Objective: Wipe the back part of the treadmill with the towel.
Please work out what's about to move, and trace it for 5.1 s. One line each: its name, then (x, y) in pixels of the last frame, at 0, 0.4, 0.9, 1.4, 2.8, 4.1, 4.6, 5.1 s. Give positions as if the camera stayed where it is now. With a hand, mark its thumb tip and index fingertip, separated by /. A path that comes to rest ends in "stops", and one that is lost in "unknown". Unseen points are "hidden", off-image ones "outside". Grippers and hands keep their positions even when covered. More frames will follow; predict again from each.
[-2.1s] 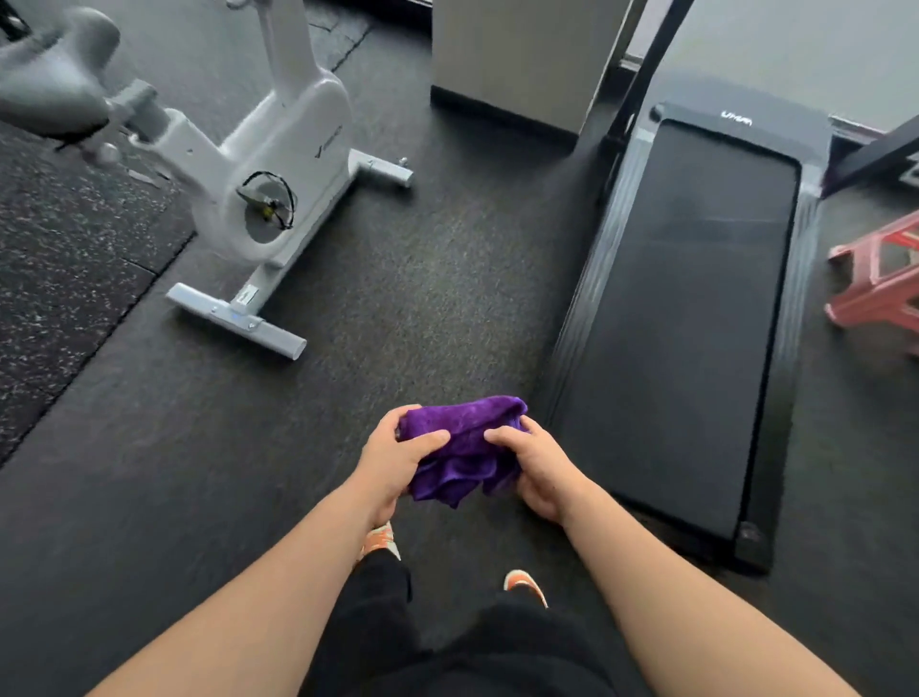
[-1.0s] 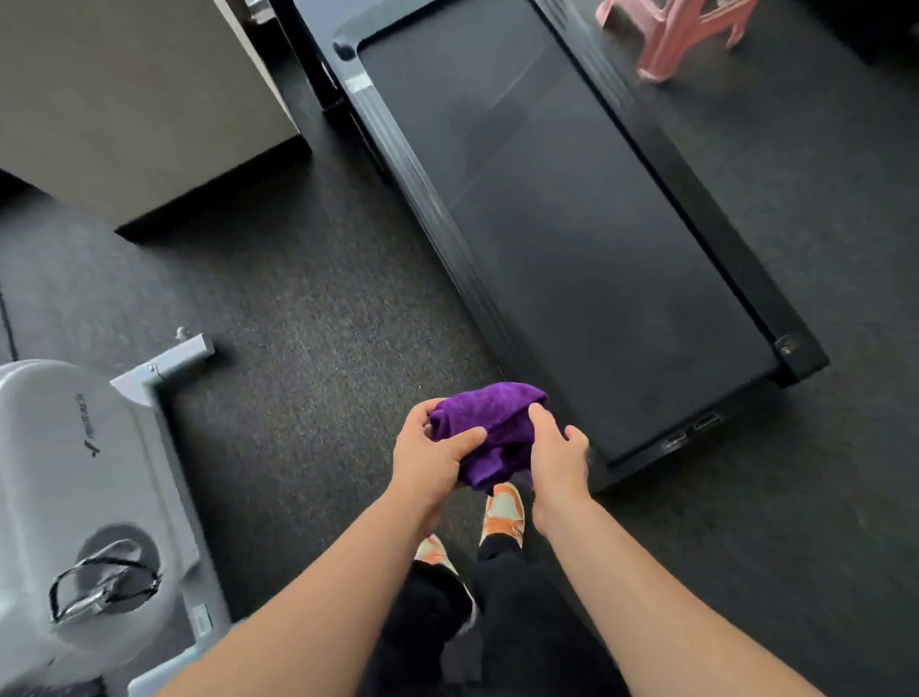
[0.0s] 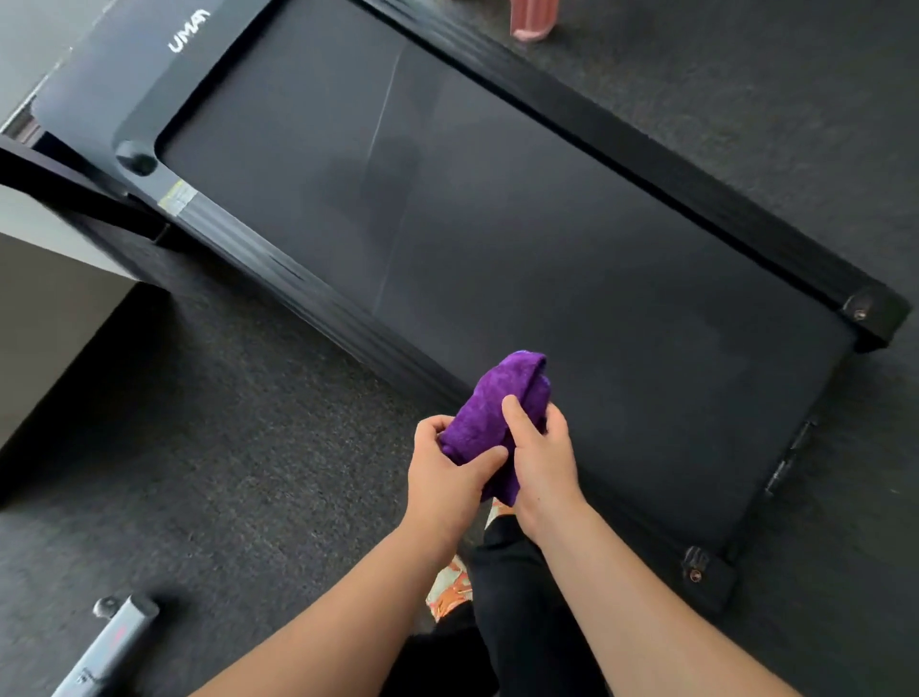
purple towel: (497, 420) (473, 349) (425, 306) (413, 295) (413, 298) (363, 246) (357, 223) (363, 240)
left hand: (503, 454)/(467, 428) (470, 379)/(450, 360) (410, 316)/(405, 294) (403, 305)/(396, 272) (388, 298)/(386, 269) (329, 258)/(323, 231) (319, 253)/(315, 230) (315, 253)/(309, 229)
right hand: (506, 398)/(515, 392) (479, 337)/(490, 327) (424, 305)/(432, 284) (399, 308)/(409, 272) (415, 306)/(409, 289) (360, 256)/(361, 239) (354, 227)/(357, 210) (367, 250)/(362, 234)

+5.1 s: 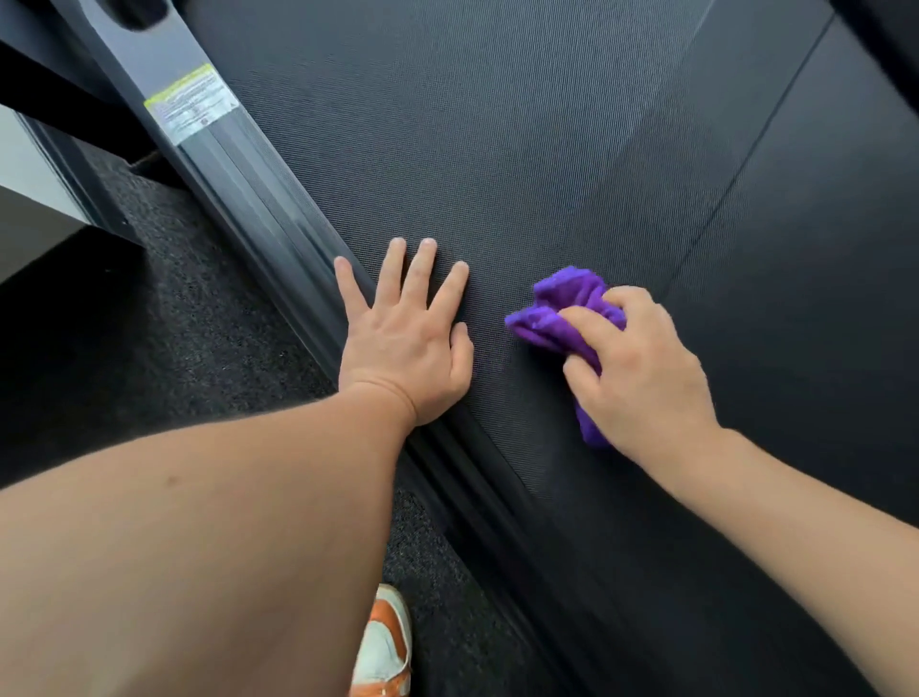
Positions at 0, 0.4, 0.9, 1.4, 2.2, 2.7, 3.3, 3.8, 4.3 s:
purple towel: (572, 331) (509, 298) (501, 232) (505, 263) (462, 233) (402, 146) (399, 134) (316, 84) (356, 96)
left hand: (460, 324)/(455, 261) (457, 331)/(449, 273) (466, 330)/(451, 268) (402, 238)/(389, 181) (403, 229)/(389, 183) (399, 226)/(380, 186) (374, 210)/(323, 150) (383, 218)/(333, 165) (388, 218)/(338, 164)
right hand: (574, 355)/(571, 316) (508, 344)/(498, 294) (478, 249)/(499, 215) (490, 300)/(503, 260) (446, 251)/(451, 224) (392, 176)/(398, 147) (388, 145)/(413, 146) (298, 102)/(320, 110) (329, 122)/(353, 117)

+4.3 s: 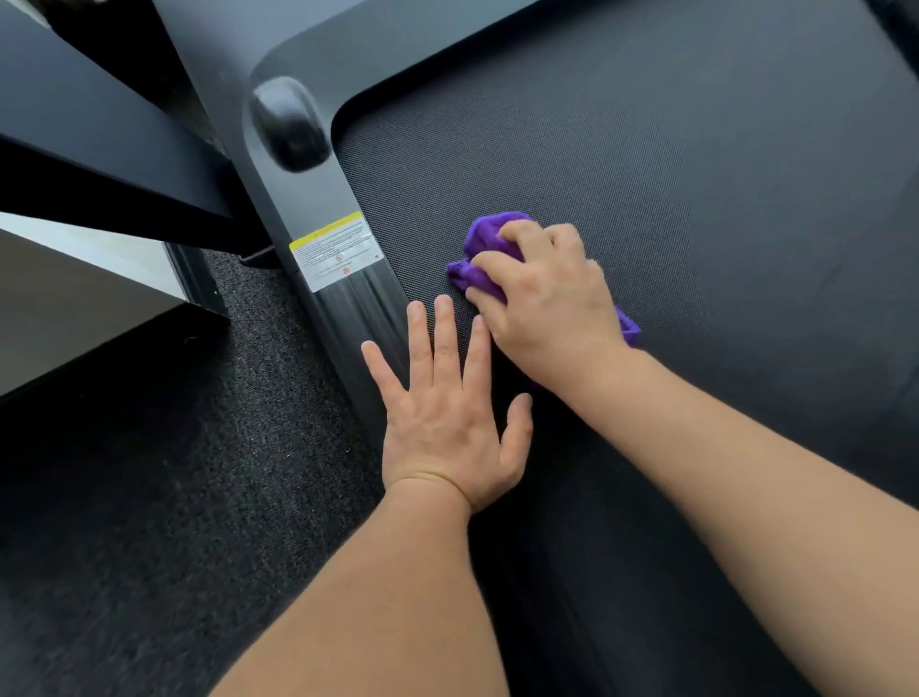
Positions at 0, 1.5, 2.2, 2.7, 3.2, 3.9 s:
purple towel: (503, 262) (646, 424) (686, 510) (680, 499) (678, 493) (731, 590)
left hand: (518, 395)/(468, 320) (526, 399)/(501, 333) (532, 402)/(512, 335) (565, 447)/(542, 370) (622, 579)/(590, 494) (635, 588)/(596, 501)
right hand: (471, 286)/(491, 277) (607, 414)/(624, 383) (640, 500)/(651, 464) (634, 497)/(646, 457) (635, 496)/(648, 457) (689, 579)/(695, 540)

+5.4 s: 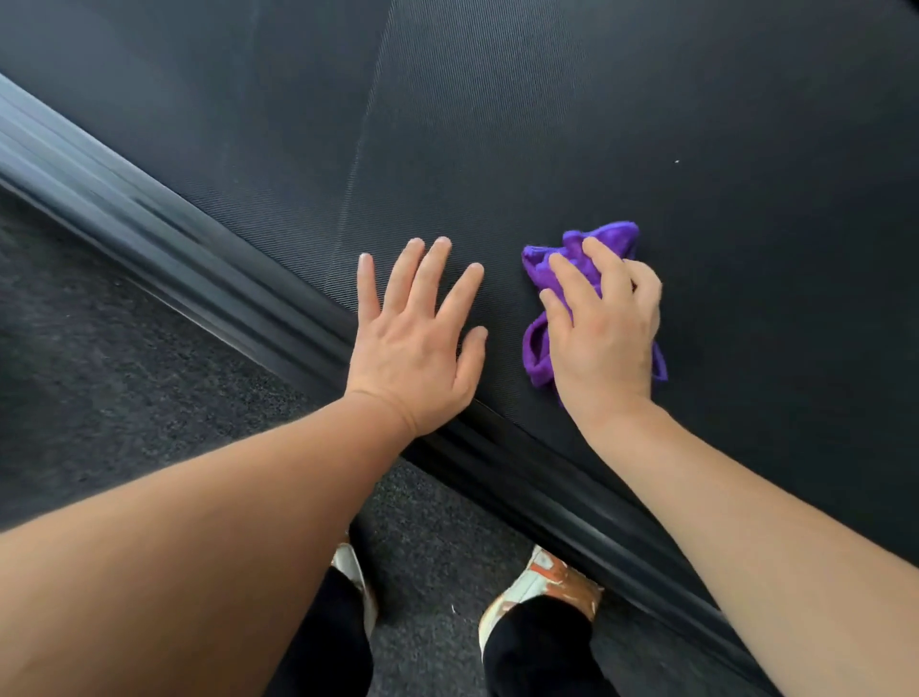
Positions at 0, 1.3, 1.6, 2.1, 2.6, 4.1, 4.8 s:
purple towel: (586, 295) (637, 403) (730, 409) (767, 477) (720, 453) (831, 537) (883, 557)
left hand: (474, 327)/(464, 267) (566, 393)/(563, 331) (589, 412)/(589, 351) (589, 413)/(588, 350) (598, 419)/(585, 351) (759, 527)/(783, 431) (772, 535)/(777, 427)
right hand: (555, 293)/(563, 262) (624, 410)/(627, 378) (731, 390)/(741, 362) (765, 463)/(769, 435) (701, 455)/(702, 424) (825, 542)/(830, 508) (893, 547)/(899, 522)

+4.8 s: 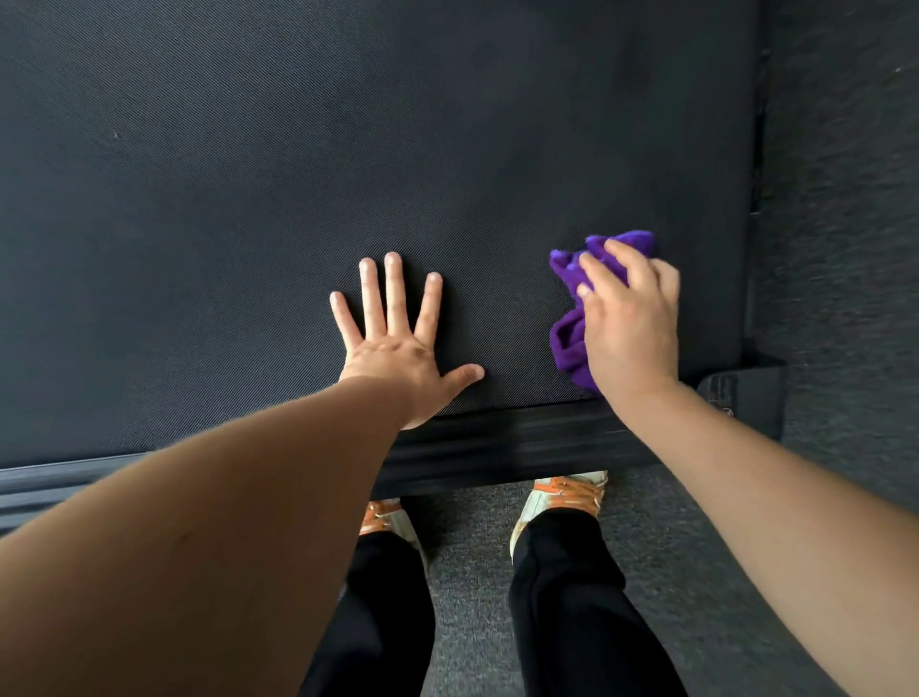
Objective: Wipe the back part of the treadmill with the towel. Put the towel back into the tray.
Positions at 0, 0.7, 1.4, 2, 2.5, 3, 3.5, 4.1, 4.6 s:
purple towel: (592, 302) (633, 308) (630, 279) (659, 274) (699, 296) (600, 313) (605, 318) (587, 332) (609, 351)
left hand: (483, 359)/(428, 268) (554, 354)/(521, 239) (582, 365)/(549, 228) (583, 366)/(551, 229) (582, 364)/(551, 229) (602, 359)/(550, 241) (603, 367)/(572, 291) (544, 363)/(489, 297) (539, 347)/(537, 350)
right hand: (590, 289)/(589, 262) (636, 292)/(642, 261) (596, 288)/(610, 246) (653, 252)/(671, 225) (698, 280)/(716, 257) (584, 322)/(583, 288) (623, 344)/(638, 329) (588, 367)/(638, 325) (674, 359)/(681, 342)

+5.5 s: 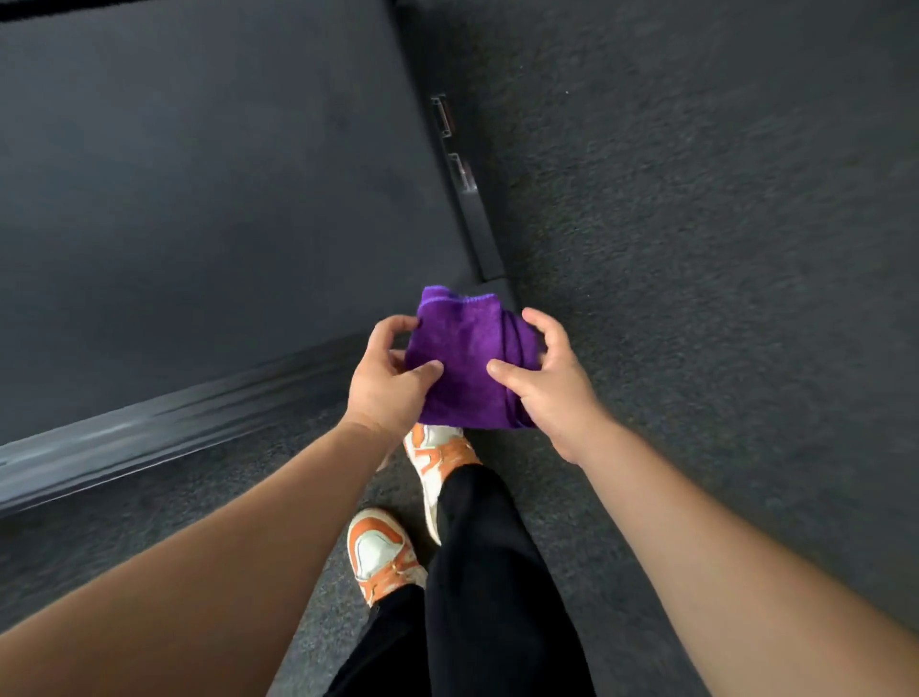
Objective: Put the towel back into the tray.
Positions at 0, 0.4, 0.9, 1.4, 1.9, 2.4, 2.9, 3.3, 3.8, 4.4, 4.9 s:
purple towel: (468, 361) (611, 444) outside outside outside outside hidden hidden hidden hidden hidden
left hand: (437, 367)/(425, 325) (604, 467)/(595, 370) outside outside outside unknown
right hand: (484, 364)/(515, 312) (623, 454)/(650, 388) outside outside outside outside unknown

